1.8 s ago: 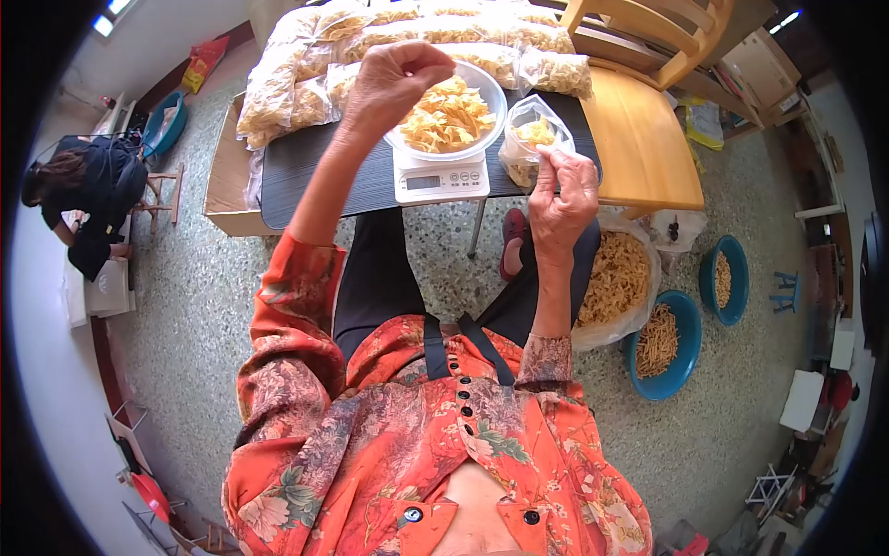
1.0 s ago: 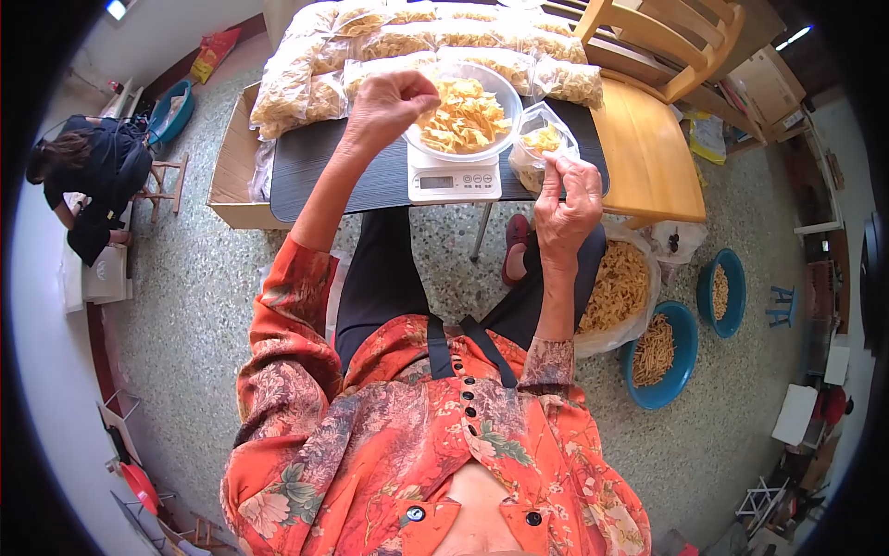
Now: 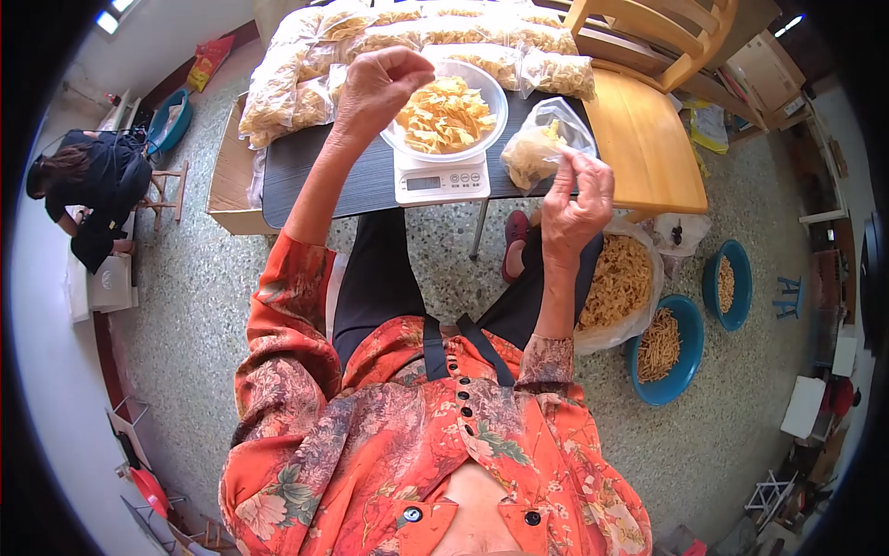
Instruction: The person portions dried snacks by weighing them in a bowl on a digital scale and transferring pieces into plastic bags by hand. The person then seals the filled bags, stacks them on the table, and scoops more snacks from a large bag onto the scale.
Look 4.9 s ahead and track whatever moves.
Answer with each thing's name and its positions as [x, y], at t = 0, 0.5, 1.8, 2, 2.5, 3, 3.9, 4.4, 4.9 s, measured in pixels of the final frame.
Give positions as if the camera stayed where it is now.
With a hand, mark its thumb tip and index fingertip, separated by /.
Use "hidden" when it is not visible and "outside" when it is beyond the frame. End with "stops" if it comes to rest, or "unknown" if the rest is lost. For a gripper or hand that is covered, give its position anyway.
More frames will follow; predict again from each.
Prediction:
open clear plastic snack bag: [543, 145] [541, 146] [534, 146] [534, 144] [531, 146] [552, 149] [606, 175] [607, 189] [591, 207]
pinch of yellow dried snack strips: hidden hidden [413, 62] [419, 49] [525, 102] hidden hidden hidden hidden
left hand: [428, 73]/[429, 68] [419, 78]/[421, 70] [397, 40]/[394, 36] [390, 28]/[387, 25] [513, 79]/[517, 76] [527, 172]/[555, 143] [581, 186]/[587, 176] [584, 206]/[581, 200] [561, 234]/[564, 227]
right hand: [565, 157]/[566, 151] [560, 162]/[564, 154] [547, 162]/[552, 157] [546, 163]/[551, 159] [537, 161]/[538, 151] [566, 159]/[567, 155] [647, 172]/[649, 165] [651, 197]/[654, 190] [627, 202]/[628, 195]

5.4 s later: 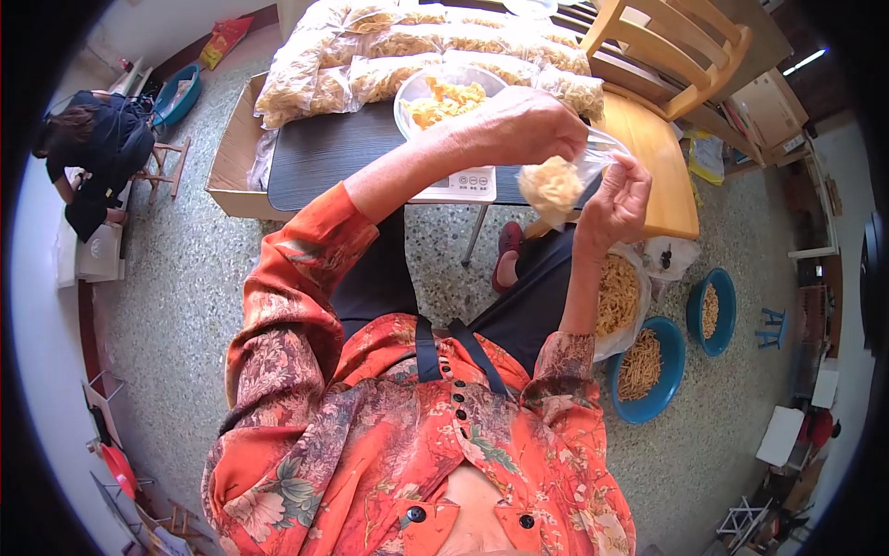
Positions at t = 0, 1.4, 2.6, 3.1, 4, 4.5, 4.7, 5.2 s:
open clear plastic snack bag: [561, 181] [563, 159] [555, 158] [566, 168] [566, 161] stops
pinch of yellow dried snack strips: hidden [468, 99] [554, 116] [569, 150] hidden hidden hidden hidden
pinch of yellow dried snack strips: hidden hidden hidden hidden hidden hidden [473, 110] [464, 79]
left hand: [572, 159]/[569, 149] [456, 95]/[463, 87] [546, 113]/[548, 107] [560, 145]/[568, 140] [543, 136]/[550, 126] [469, 114]/[473, 101] [464, 104]/[467, 101] [459, 70]/[458, 70]
right hand: [616, 160]/[616, 157] [590, 153]/[590, 150] [565, 159]/[568, 155] [574, 170]/[578, 167] [590, 174]/[593, 173] [584, 175]/[588, 176] stops

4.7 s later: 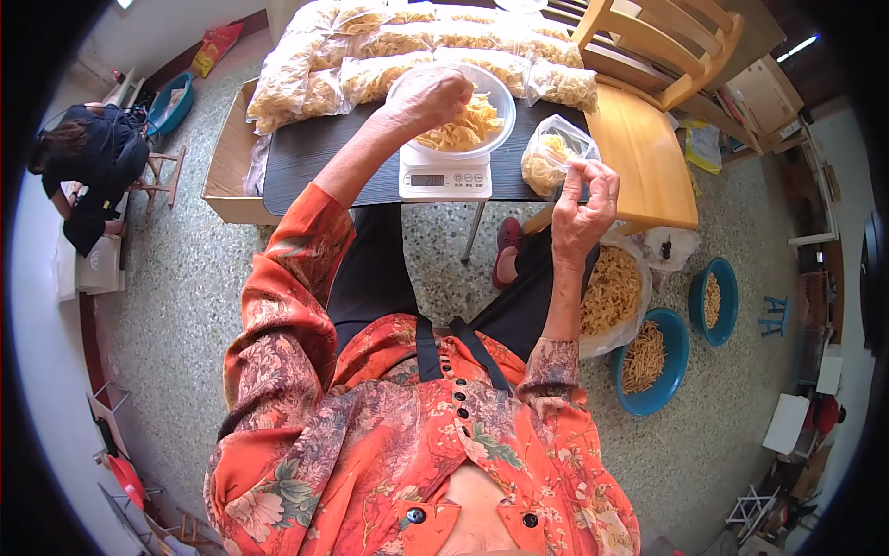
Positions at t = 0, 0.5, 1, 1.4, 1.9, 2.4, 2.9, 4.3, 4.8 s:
open clear plastic snack bag: [554, 156] [554, 155] [553, 157] [561, 156] [561, 157] [559, 157] [558, 157] [572, 157] [557, 157]
pinch of yellow dried snack strips: [464, 107] [453, 76] [548, 116] hidden hidden hidden hidden hidden hidden
pinch of yellow dried snack strips: hidden hidden hidden hidden hidden [484, 111] [480, 79] hidden hidden
left hand: [455, 101]/[458, 98] [447, 67]/[447, 67] [539, 106]/[537, 102] [537, 201]/[563, 153] [523, 121]/[528, 109] [478, 119]/[484, 106] [472, 84]/[465, 80] [544, 204]/[556, 172] [451, 104]/[461, 90]

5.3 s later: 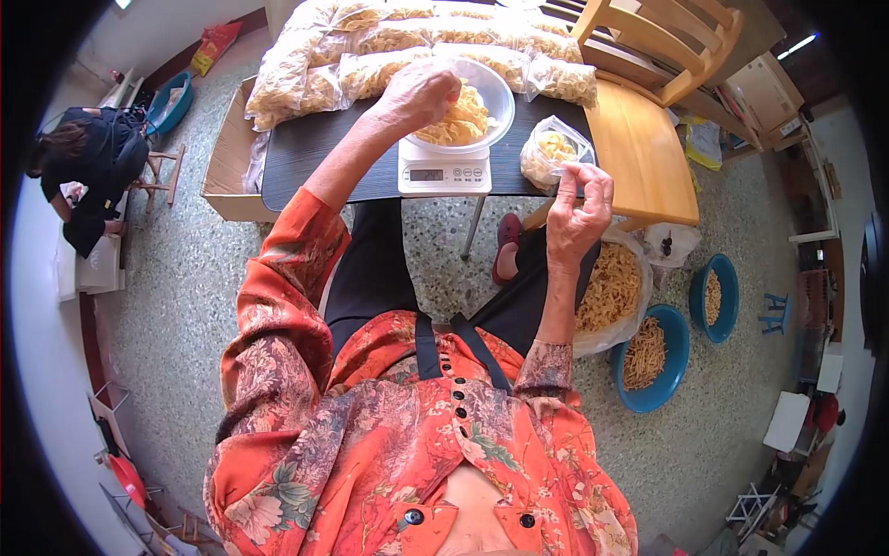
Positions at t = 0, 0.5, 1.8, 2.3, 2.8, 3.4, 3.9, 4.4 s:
open clear plastic snack bag: [554, 153] [555, 152] [564, 159] [576, 151] [555, 155] stops
pinch of yellow dried snack strips: [457, 96] [457, 58] [565, 150] hidden hidden hidden hidden hidden
pinch of yellow dried snack strips: hidden hidden hidden hidden hidden hidden [445, 66] [442, 32]
left hand: [443, 100]/[446, 96] [439, 70]/[436, 66] [553, 156]/[563, 141] [553, 181]/[572, 155] [469, 121]/[478, 109] [464, 117]/[466, 121] [446, 61]/[443, 57] [429, 28]/[427, 26]

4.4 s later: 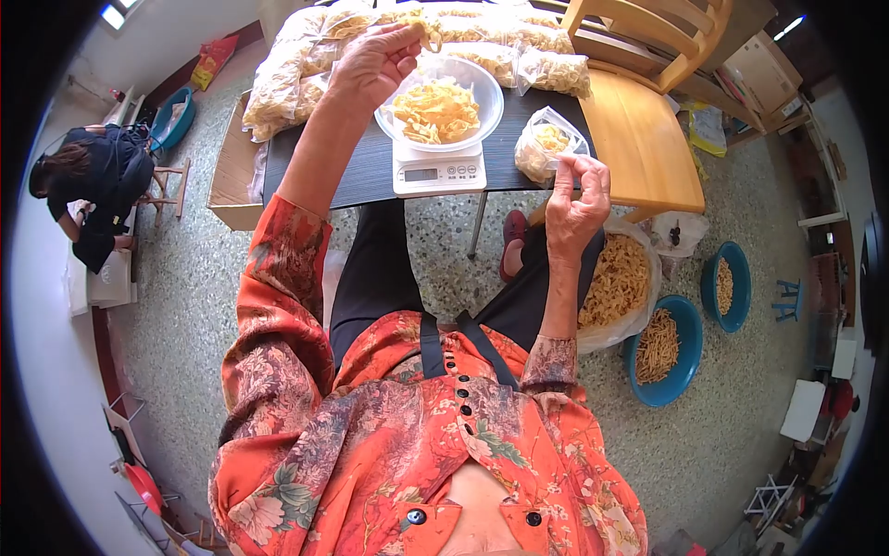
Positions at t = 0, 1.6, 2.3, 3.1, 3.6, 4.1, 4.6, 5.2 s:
pinch of yellow dried snack strips: hidden hidden hidden hidden hidden [442, 84] [471, 77] hidden
left hand: [413, 29]/[411, 28] [484, 97]/[491, 85] [435, 81]/[438, 74] [488, 79]/[491, 74] [444, 108]/[455, 95] [434, 81]/[437, 74] [452, 63]/[462, 59] [530, 144]/[548, 122]

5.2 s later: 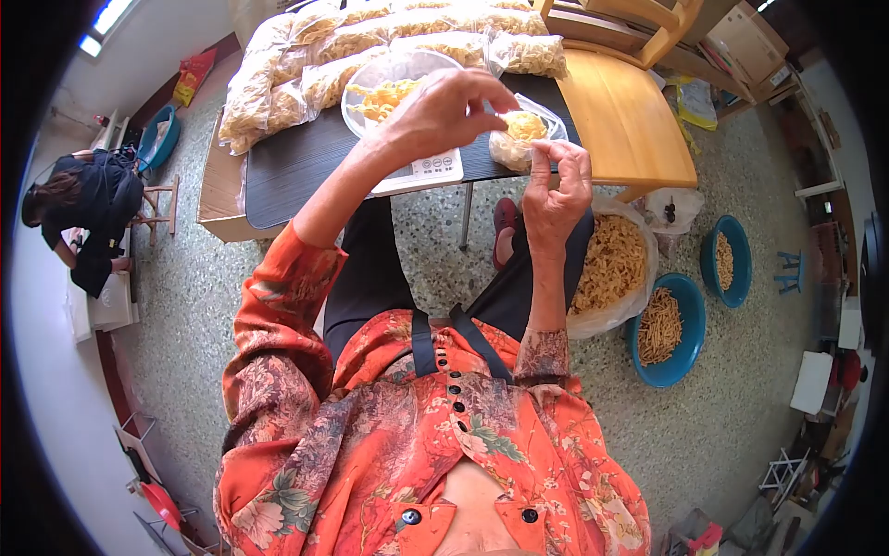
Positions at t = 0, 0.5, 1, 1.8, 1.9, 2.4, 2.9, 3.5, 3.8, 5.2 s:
pinch of yellow dried snack strips: hidden hidden hidden hidden hidden [416, 70] [522, 128] hidden hidden hidden
left hand: [500, 131]/[517, 106] [509, 181]/[524, 154] [436, 93]/[435, 86] [435, 110]/[435, 104] [433, 105]/[432, 101] [410, 49]/[416, 51] [526, 116]/[525, 103] [510, 188]/[527, 148] [509, 172]/[524, 143] [405, 62]/[402, 58]

